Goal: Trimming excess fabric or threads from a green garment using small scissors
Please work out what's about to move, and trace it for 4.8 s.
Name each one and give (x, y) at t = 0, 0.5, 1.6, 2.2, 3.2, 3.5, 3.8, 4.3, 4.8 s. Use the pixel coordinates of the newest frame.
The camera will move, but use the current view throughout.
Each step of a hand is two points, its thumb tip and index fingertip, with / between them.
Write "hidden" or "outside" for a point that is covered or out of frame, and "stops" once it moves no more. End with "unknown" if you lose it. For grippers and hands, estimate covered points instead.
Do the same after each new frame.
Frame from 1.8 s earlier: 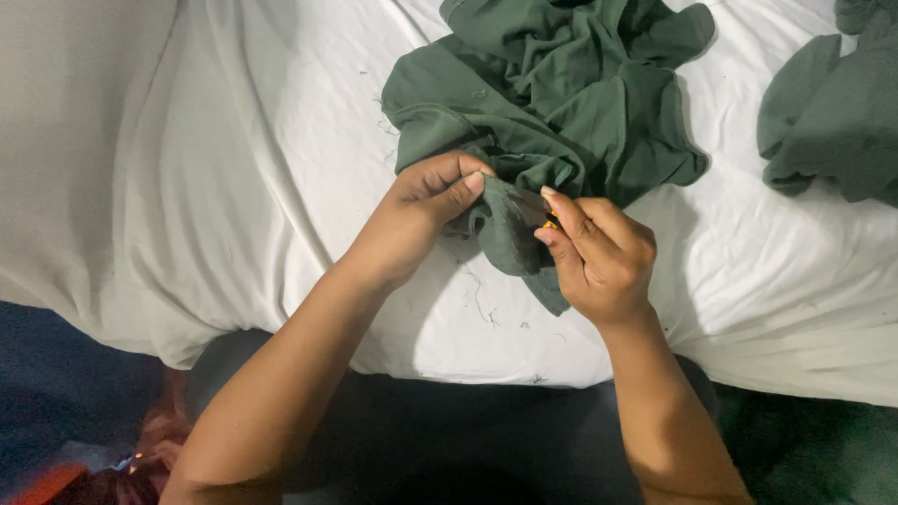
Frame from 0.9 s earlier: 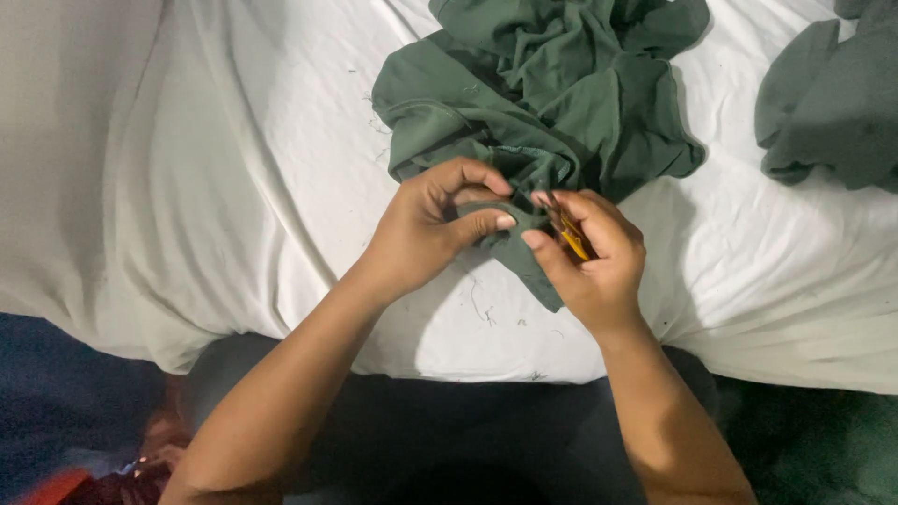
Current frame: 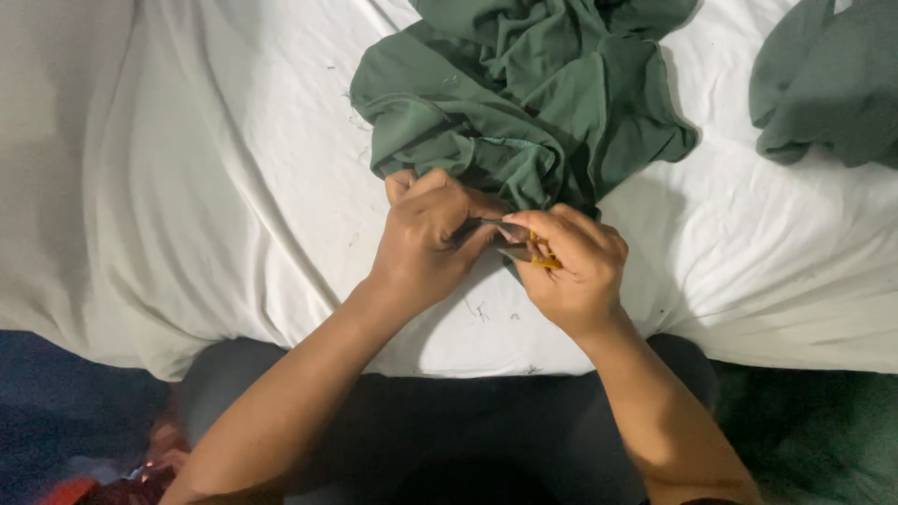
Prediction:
small yellow-handled thread scissors: (533, 248) (675, 178) (571, 191) (548, 217) (598, 201) (523, 230) (547, 224) (602, 216) (555, 217)
left hand: (507, 226)/(498, 223) (487, 187)/(479, 174) (431, 144)/(452, 152) (500, 207)/(505, 197) (486, 195)/(490, 197) (500, 204)/(506, 211) (497, 209)/(499, 211) (476, 190)/(485, 185) (498, 208)/(502, 179)
right hand: (514, 223)/(511, 218) (636, 172)/(632, 177) (541, 195)/(540, 190) (519, 200)/(520, 199) (581, 188)/(568, 197) (512, 211)/(518, 205) (530, 202)/(531, 206) (573, 213)/(566, 239) (529, 197)/(531, 197)

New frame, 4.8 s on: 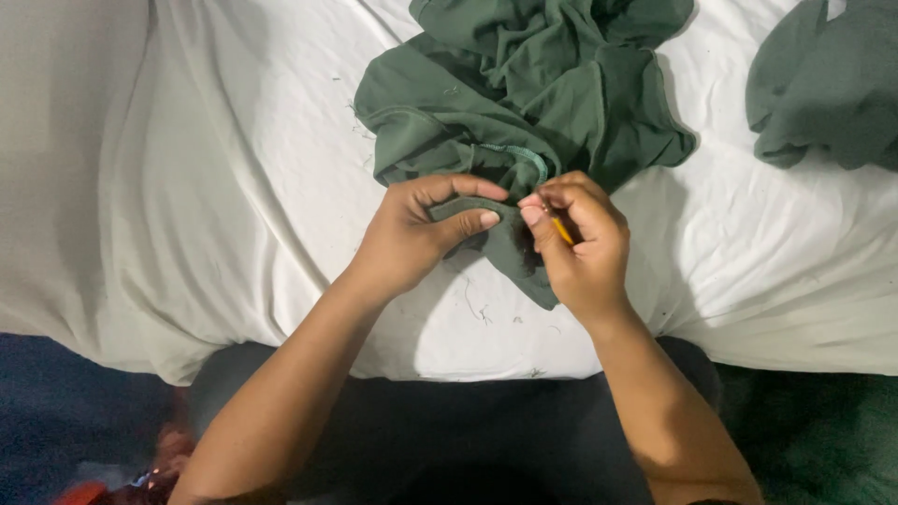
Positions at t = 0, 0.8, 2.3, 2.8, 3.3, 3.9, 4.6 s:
small yellow-handled thread scissors: (556, 222) (560, 229) (614, 223) (593, 223) (552, 237) (575, 231) (559, 237)
left hand: (500, 214)/(504, 185) (481, 192)/(474, 174) (446, 173)/(436, 163) (483, 195)/(446, 151) (493, 205)/(453, 158) (479, 190)/(441, 147) (507, 227)/(491, 182)
right hand: (530, 202)/(532, 203) (506, 238)/(521, 220) (578, 205)/(585, 202) (552, 203)/(563, 201) (533, 210)/(537, 207) (542, 219)/(548, 218) (536, 211)/(542, 196)

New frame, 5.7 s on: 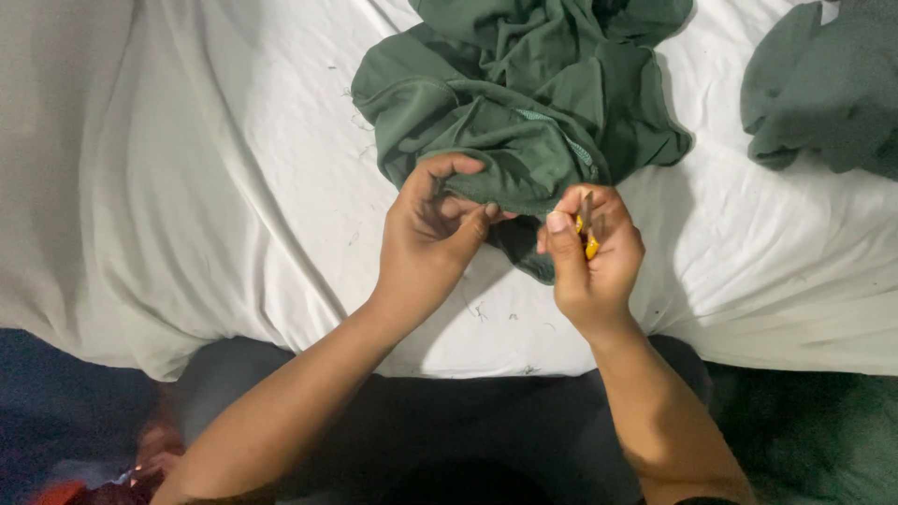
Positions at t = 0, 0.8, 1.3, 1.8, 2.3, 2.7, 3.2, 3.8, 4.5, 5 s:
small yellow-handled thread scissors: (586, 231) (568, 234) (565, 222) (551, 214) (550, 213) (542, 214) (540, 216) (549, 213) (543, 215) (540, 216)
left hand: (493, 210)/(481, 164) (489, 209)/(513, 192) (474, 191)/(488, 170) (472, 191)/(485, 172) (468, 192)/(483, 173) (474, 195)/(490, 175) (477, 199)/(491, 177) (473, 196)/(489, 176) (479, 202)/(493, 178) (483, 201)/(497, 178)
right hand: (557, 210)/(555, 212) (535, 217)/(533, 219) (539, 229)/(550, 188) (540, 217)/(547, 188) (545, 217)/(548, 187) (536, 220)/(536, 192) (536, 219)/(536, 195) (538, 218)/(545, 192) (534, 221)/(537, 194) (531, 221)/(536, 195)

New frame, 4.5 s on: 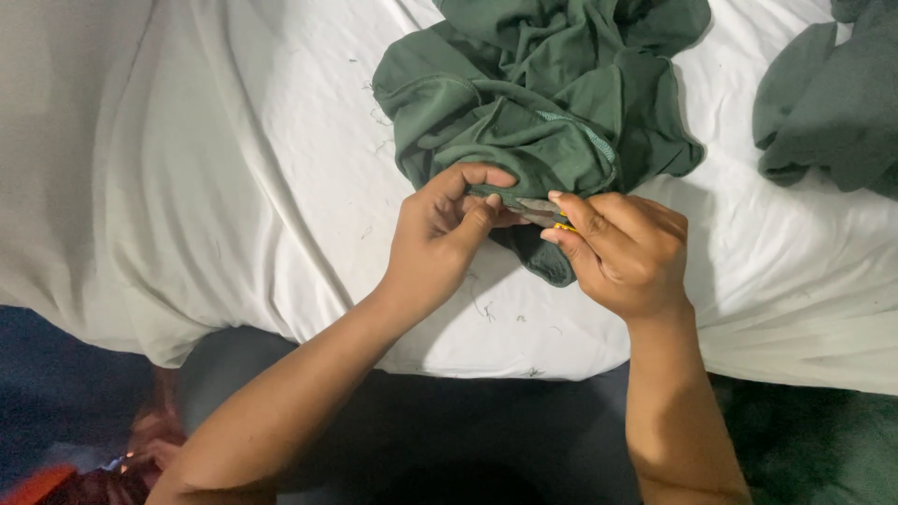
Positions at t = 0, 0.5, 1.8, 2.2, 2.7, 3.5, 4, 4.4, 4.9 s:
left hand: (496, 202)/(511, 178) (500, 200)/(516, 178) (494, 197)/(509, 174) (495, 193)/(510, 169) (494, 194)/(508, 170) (499, 198)/(508, 169) (496, 193)/(507, 166) (497, 196)/(507, 166) (525, 221)/(537, 183)
right hand: (551, 222)/(555, 196) (548, 223)/(554, 196) (551, 227)/(558, 197) (550, 225)/(556, 198) (550, 223)/(556, 202) (550, 218)/(553, 201) (563, 214)/(575, 189) (548, 217)/(556, 200) (547, 205)/(561, 191)

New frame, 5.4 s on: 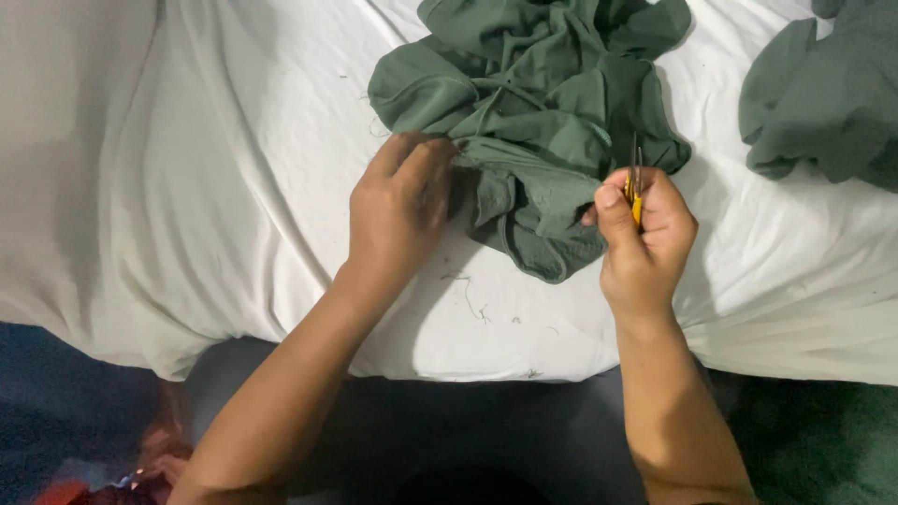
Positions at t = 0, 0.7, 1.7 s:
small yellow-handled thread scissors: (634, 189) (599, 189) (605, 205)
left hand: (446, 161)/(455, 149) (479, 183)/(488, 186) (504, 212)/(509, 212)
right hand: (610, 185)/(606, 188) (573, 194)/(574, 197) (580, 196)/(578, 201)

